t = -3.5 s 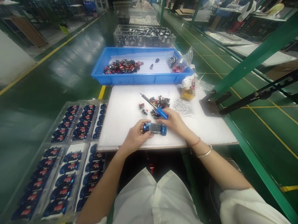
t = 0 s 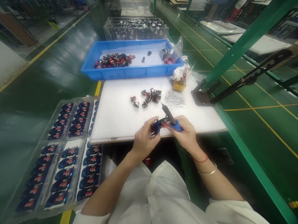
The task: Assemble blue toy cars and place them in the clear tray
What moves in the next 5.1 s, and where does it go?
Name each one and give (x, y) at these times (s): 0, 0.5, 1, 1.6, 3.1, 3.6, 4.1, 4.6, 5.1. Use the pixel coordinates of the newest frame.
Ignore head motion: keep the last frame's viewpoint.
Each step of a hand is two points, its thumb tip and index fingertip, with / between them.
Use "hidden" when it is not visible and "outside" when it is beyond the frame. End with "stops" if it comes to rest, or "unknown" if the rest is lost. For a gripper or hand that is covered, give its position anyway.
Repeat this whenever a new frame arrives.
blue-handled soldering iron: (172, 121) (178, 121) (179, 122) (170, 122) (171, 121) (172, 123) (169, 122) (166, 122) (166, 121)
left hand: (157, 132)/(158, 118) (158, 133)/(161, 121) (159, 134)/(164, 123) (159, 133)/(156, 121) (162, 135)/(160, 120) (162, 135)/(160, 121) (162, 135)/(157, 120) stops

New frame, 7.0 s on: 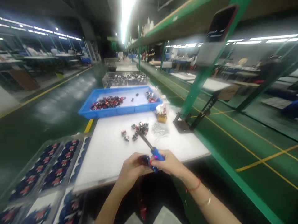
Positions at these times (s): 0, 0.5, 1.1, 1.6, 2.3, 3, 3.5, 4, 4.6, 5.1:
blue toy car: (149, 163) (141, 156) (138, 150) (140, 150) (137, 145) stops
blue-handled soldering iron: (153, 149) (154, 142) (152, 138) (148, 136) (161, 159) stops
left hand: (150, 165)/(149, 158) (145, 157)/(143, 153) (141, 150)/(141, 148) (140, 151)/(141, 146) (137, 147)/(135, 140) stops
right hand: (150, 163)/(150, 162) (153, 155)/(149, 155) (146, 148)/(148, 149) (147, 145)/(148, 146) (167, 166)/(164, 161) (164, 166)/(163, 163) stops

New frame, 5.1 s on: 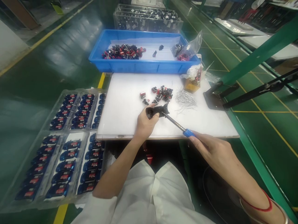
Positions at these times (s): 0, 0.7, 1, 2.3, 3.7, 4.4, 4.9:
blue toy car: (157, 111) (158, 112) (164, 117) (173, 123) (59, 157) (66, 148) (76, 142)
blue-handled soldering iron: (185, 131) (193, 111) (187, 105) (194, 115) hidden hidden hidden
small red and black car part: hidden hidden hidden (176, 123) (63, 157) hidden hidden
left hand: (156, 114)/(154, 104) (157, 113)/(155, 105) (162, 119)/(160, 106) (173, 128)/(171, 119) (54, 155)/(46, 155) (59, 149)/(55, 147) (73, 140)/(70, 137)
right hand: (192, 138)/(186, 133) (191, 120)/(188, 122) (183, 112)/(180, 117) (182, 124)/(184, 120) unknown

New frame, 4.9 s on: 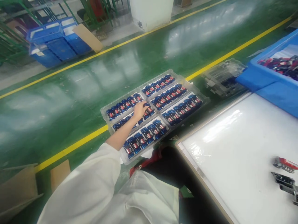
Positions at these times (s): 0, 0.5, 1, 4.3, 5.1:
left hand: (148, 107)/(148, 103) (146, 107)/(148, 104) (149, 141)/(156, 141) (173, 184)/(173, 184) (179, 179)/(178, 178)

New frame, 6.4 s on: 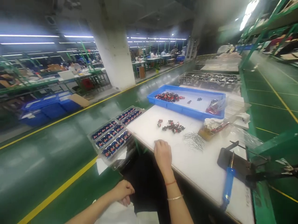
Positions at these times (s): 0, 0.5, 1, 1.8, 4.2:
left hand: (134, 194)/(134, 195) (111, 212)/(109, 217) outside (83, 200)/(89, 199) outside
right hand: (157, 145)/(154, 144) (158, 146)/(157, 145) (161, 149)/(160, 148) (121, 131)/(123, 130) unknown

